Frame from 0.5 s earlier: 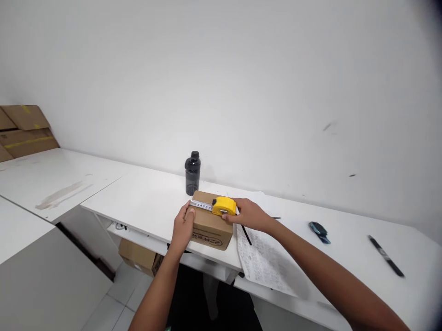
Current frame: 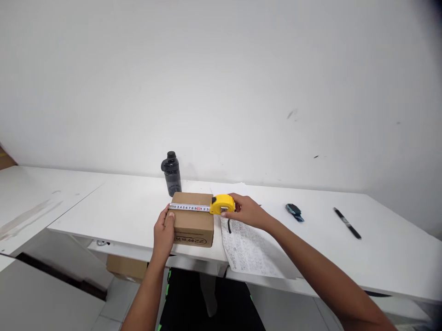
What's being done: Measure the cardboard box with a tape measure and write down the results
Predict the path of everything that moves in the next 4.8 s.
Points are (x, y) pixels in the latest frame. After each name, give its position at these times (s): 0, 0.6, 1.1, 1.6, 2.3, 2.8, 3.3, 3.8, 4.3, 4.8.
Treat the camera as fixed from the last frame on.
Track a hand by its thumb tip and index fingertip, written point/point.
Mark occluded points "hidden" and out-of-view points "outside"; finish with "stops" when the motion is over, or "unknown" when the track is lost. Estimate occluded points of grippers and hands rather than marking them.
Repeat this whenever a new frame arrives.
yellow tape measure: (223, 204) (174, 202) (258, 242) (240, 203) (242, 204) (242, 205) stops
slim black pen: (246, 213) (246, 213) (246, 213) (256, 199) (280, 212) stops
left hand: (171, 212)/(171, 204) (170, 218)/(162, 208) (203, 204)/(193, 190) (244, 195)/(242, 193) (241, 195)/(246, 196) (240, 194)/(246, 198) (241, 195)/(248, 200) stops
right hand: (222, 214)/(223, 203) (175, 208)/(179, 198) (269, 239)/(255, 242) (260, 202)/(257, 198) (262, 208)/(263, 217) (261, 211)/(263, 220) (261, 211)/(266, 222) stops

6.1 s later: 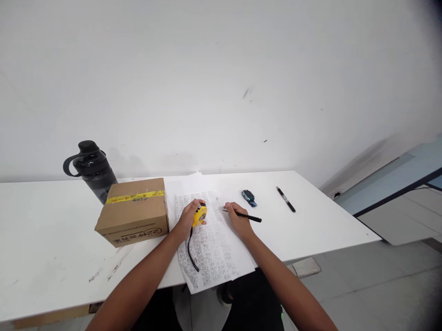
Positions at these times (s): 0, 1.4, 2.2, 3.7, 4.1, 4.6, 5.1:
yellow tape measure: (200, 215) (199, 215) (199, 215) (197, 215) (207, 227) (174, 295) (155, 273)
slim black pen: (242, 215) (215, 199) (214, 203) (213, 204) (209, 209) (224, 247) (224, 247)
left hand: (197, 199)/(204, 204) (197, 200)/(205, 204) (196, 201)/(204, 205) (196, 205)/(200, 203) (216, 233)/(214, 218) (142, 313)/(146, 243) (120, 284)/(115, 278)
right hand: (226, 204)/(224, 211) (227, 206)/(225, 199) (227, 204)/(225, 198) (225, 204)/(223, 199) (218, 207)/(214, 201) (186, 322)/(178, 236) (165, 282)/(146, 266)

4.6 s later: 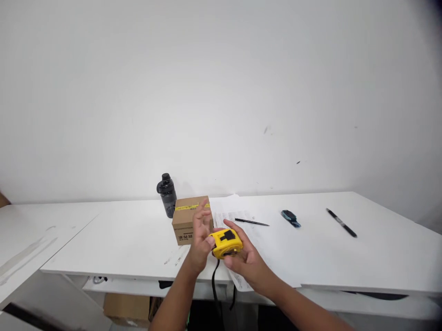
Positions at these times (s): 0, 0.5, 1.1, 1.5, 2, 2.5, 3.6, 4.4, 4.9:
yellow tape measure: (226, 243) (214, 235) (226, 200) (216, 200) (217, 201) (214, 217) (200, 248) (194, 241) (195, 248)
left hand: (213, 236)/(210, 214) (198, 235)/(193, 238) (178, 207)/(175, 214) (182, 207)/(182, 213) (181, 209)/(180, 214) (180, 178)/(173, 183) (198, 193)/(193, 200) (200, 198)/(198, 203) (200, 200)/(197, 203)
right hand: (233, 247)/(225, 219) (220, 241)/(210, 228) (228, 204)/(221, 195) (219, 207)/(212, 198) (221, 207)/(213, 198) (215, 224)/(212, 209) (198, 254)/(191, 240) (193, 246)/(186, 236) (194, 253)/(185, 236)

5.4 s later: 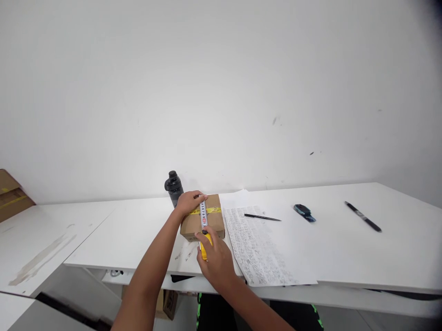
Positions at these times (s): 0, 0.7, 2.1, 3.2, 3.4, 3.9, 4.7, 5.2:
yellow tape measure: (206, 246) (214, 243) (188, 213) (175, 219) (184, 211) (191, 209) (191, 218) (209, 208)
small cardboard box with yellow tape: (203, 218) (202, 217) (181, 227) (213, 233) stops
left hand: (207, 196)/(205, 200) (204, 190)/(204, 197) (172, 197)/(175, 204) unknown
right hand: (204, 248)/(196, 235) (211, 244)/(206, 234) (195, 221)/(187, 205) (175, 227)/(167, 214) (181, 221)/(175, 200) (187, 213)/(183, 204) (186, 218)/(185, 210) (205, 211)/(204, 208)

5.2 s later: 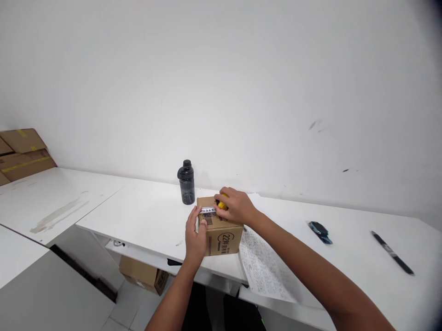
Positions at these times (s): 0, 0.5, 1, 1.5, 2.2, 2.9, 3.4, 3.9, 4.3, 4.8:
yellow tape measure: (221, 203) (249, 204) (224, 201) (202, 206) (223, 202) (271, 218) (254, 214) stops
slim black pen: (269, 226) (269, 226) (269, 226) (269, 226) (269, 226) (269, 226) (277, 211) (302, 229) (300, 223) (298, 223)
left hand: (202, 220)/(200, 207) (202, 220)/(201, 208) (202, 220)/(200, 209) (202, 220)/(194, 207) (201, 221)/(201, 210) (246, 212)/(237, 202) (258, 210)/(256, 211) stops
right hand: (216, 205)/(215, 201) (244, 203)/(242, 199) (218, 203)/(215, 188) (199, 210)/(190, 195) (227, 209)/(217, 196) (269, 218)/(279, 204) (282, 219)/(281, 218) (282, 221)/(284, 224) (279, 220)/(277, 230) (277, 222)/(276, 232)

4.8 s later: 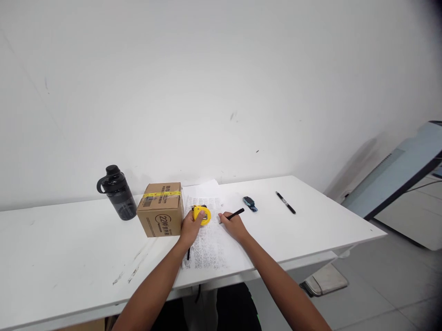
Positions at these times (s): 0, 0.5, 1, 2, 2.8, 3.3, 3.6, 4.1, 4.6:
yellow tape measure: (202, 215) (203, 218) (203, 221) (203, 220) (203, 220) (206, 223) (206, 223) (206, 224) (205, 218)
slim black pen: (233, 215) (232, 216) (232, 215) (233, 216) (233, 213) (232, 224) (219, 219) (219, 213) (219, 207)
right hand: (220, 215)/(222, 225) (221, 215)/(222, 225) (221, 214)/(225, 224) (222, 214)/(225, 225) (223, 214)/(229, 225) (225, 212)/(224, 211) (227, 214)/(227, 204) (228, 212)/(230, 205) (229, 207)/(231, 203)

